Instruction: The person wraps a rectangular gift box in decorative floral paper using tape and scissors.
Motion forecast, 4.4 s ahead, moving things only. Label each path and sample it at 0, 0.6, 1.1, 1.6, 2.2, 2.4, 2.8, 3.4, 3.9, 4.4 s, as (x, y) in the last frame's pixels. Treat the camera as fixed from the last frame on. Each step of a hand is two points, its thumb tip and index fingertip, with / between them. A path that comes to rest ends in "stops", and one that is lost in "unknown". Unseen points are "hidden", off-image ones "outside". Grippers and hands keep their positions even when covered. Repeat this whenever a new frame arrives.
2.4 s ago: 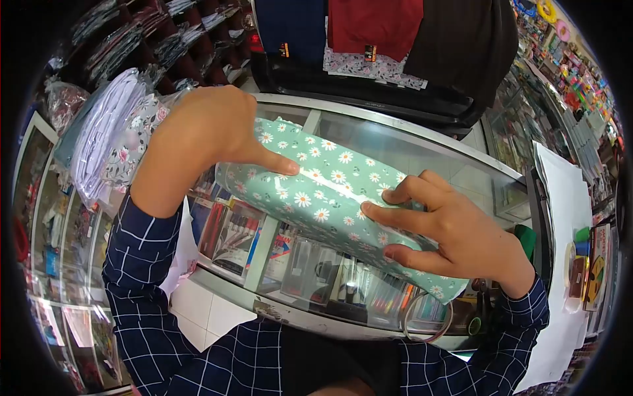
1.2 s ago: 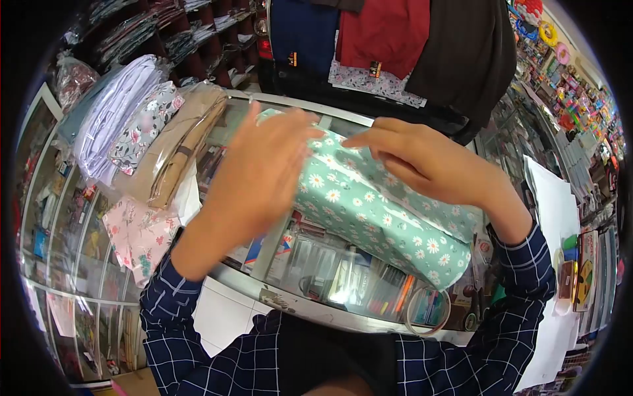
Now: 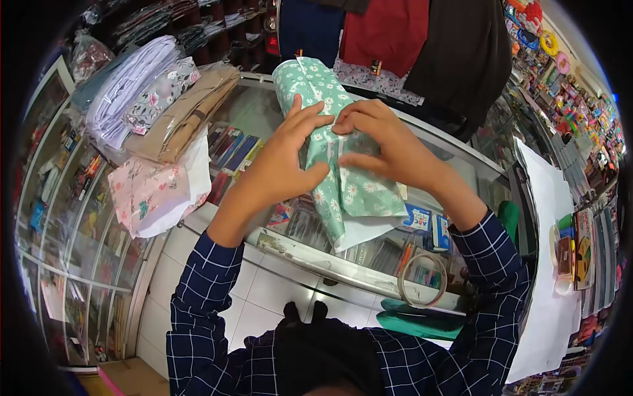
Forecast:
gift box in green daisy wrapping paper: (328, 139) (331, 148) (332, 145) (337, 145) (339, 147) (339, 146) (339, 145) (331, 138) (324, 127) (323, 129)
thin roll of clear tape: (422, 280) (422, 280) (422, 280) (422, 280) (432, 283) (483, 214) (470, 181) stops
left hand: (323, 167)/(332, 119) (327, 169)/(313, 110) (318, 165)/(305, 110) (334, 163)/(358, 114) (338, 150)/(349, 121) (338, 150)/(350, 121) (337, 151)/(351, 122) (330, 149)/(339, 121) (328, 150)/(343, 111) (342, 141)/(363, 125)
right hand: (346, 164)/(339, 133) (344, 165)/(340, 137) (336, 159)/(331, 127) (351, 182)/(354, 117) (434, 255)/(430, 251) (472, 196)/(470, 197) (460, 168)/(453, 166) (339, 147)/(337, 104) (346, 165)/(359, 106) (352, 171)/(361, 134)

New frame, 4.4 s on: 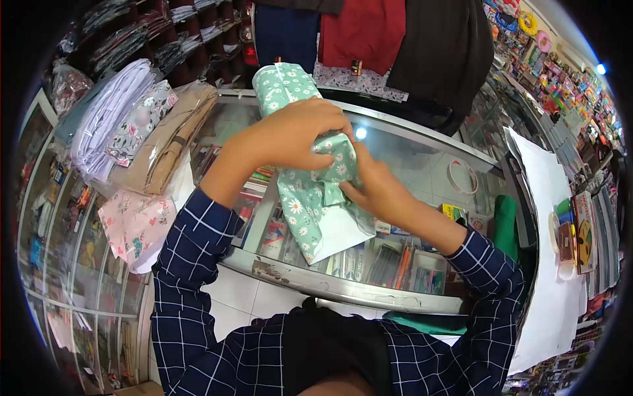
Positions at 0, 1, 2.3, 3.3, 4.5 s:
gift box in green daisy wrapping paper: (307, 147) (295, 147) (291, 145) (298, 139) (310, 132)
left hand: (327, 158)/(347, 137) (326, 159)/(336, 148) (322, 159)/(338, 143) (311, 196)/(318, 190) (312, 201)/(327, 191)
right hand: (341, 186)/(347, 146) (359, 204)/(355, 168) (336, 212)/(330, 191) (346, 188)/(344, 183) (338, 187)/(347, 149)

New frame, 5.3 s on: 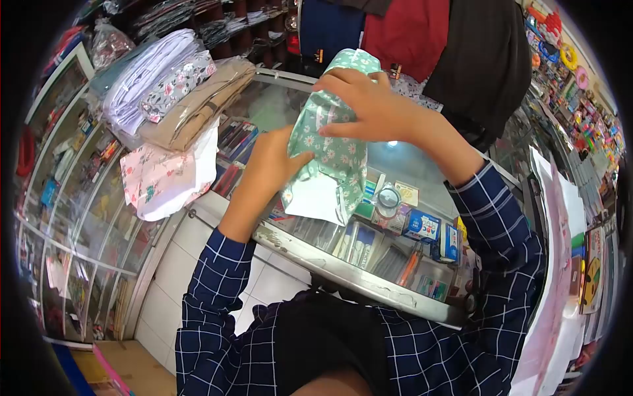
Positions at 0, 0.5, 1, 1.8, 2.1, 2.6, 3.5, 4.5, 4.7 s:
left hand: (312, 158)/(306, 138) (300, 160)/(296, 133) (308, 166)/(296, 128) (294, 172)/(292, 136) (292, 197)/(294, 160) (313, 132)/(302, 138) (322, 212)/(319, 158) (302, 157)/(290, 151) (312, 159)/(297, 154)

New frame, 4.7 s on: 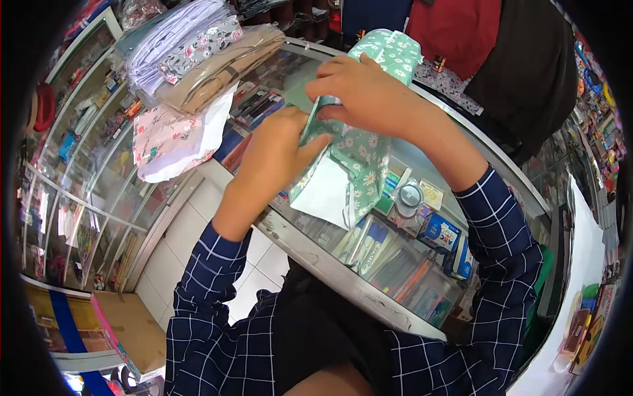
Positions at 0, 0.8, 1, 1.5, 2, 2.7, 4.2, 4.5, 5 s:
gift box in green daisy wrapping paper: (361, 113) (362, 114) (361, 110) (360, 113) (362, 109) (357, 109) (349, 94) stops
left hand: (325, 137)/(309, 130) (285, 180)/(282, 173) (290, 188)/(289, 160) (346, 239)/(328, 149) (369, 239)/(349, 148) (368, 241)/(354, 163) (359, 164)/(359, 142) (359, 174)/(365, 155) (360, 186)/(361, 162)
right hand: (326, 119)/(311, 102) (323, 116)/(310, 99) (323, 116)/(310, 96) (323, 117)/(309, 98) (324, 116)/(315, 98) (322, 111)/(312, 92) (380, 134)/(382, 129) (381, 142)/(364, 127) (374, 152)/(359, 132)

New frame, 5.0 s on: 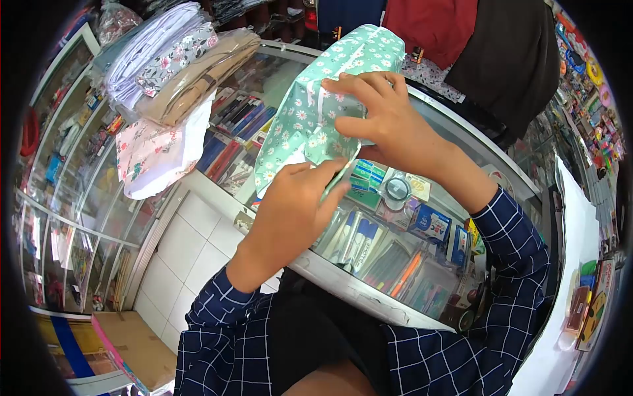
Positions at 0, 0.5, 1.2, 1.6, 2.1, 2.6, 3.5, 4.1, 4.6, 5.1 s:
left hand: (345, 186)/(344, 161) (319, 178)/(312, 156) (327, 178)/(326, 156) (322, 170)/(333, 156) (331, 175)/(326, 160) (335, 167)/(325, 160) (332, 164)/(312, 126) (322, 150)/(313, 118) (297, 162)/(299, 124) (304, 189)/(328, 162)
right hand: (357, 150)/(340, 131) (362, 167)/(353, 149) (368, 164)/(361, 156) (370, 164)/(361, 156) (367, 162)/(363, 156) (369, 162)/(359, 156) (365, 163)/(361, 158) (363, 165)/(358, 159) (358, 163)/(351, 156) (369, 162)/(358, 157)

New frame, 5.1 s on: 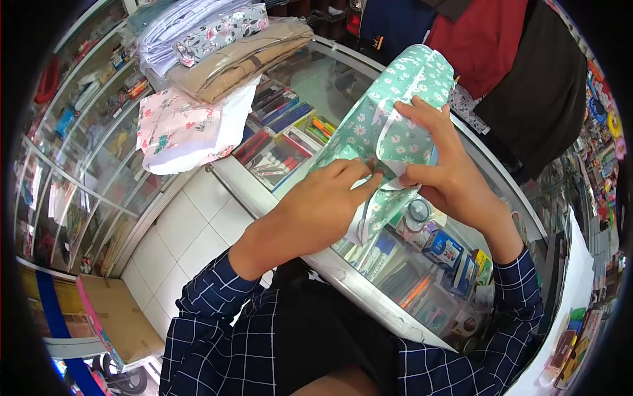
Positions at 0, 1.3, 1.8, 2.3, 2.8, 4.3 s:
gift box in green daisy wrapping paper: (396, 121) (403, 109) (405, 106) (404, 109) (396, 118) (400, 126)
left hand: (350, 200)/(378, 178) (363, 213)/(379, 190) (365, 215)/(365, 205) (366, 228)/(378, 205) (378, 267)/(392, 248) (388, 231)/(383, 210)
right hand: (418, 186)/(413, 180) (413, 190)/(411, 182) (411, 191)/(415, 183) (415, 198)/(411, 186) (425, 197)/(429, 187) (427, 207)/(423, 195)

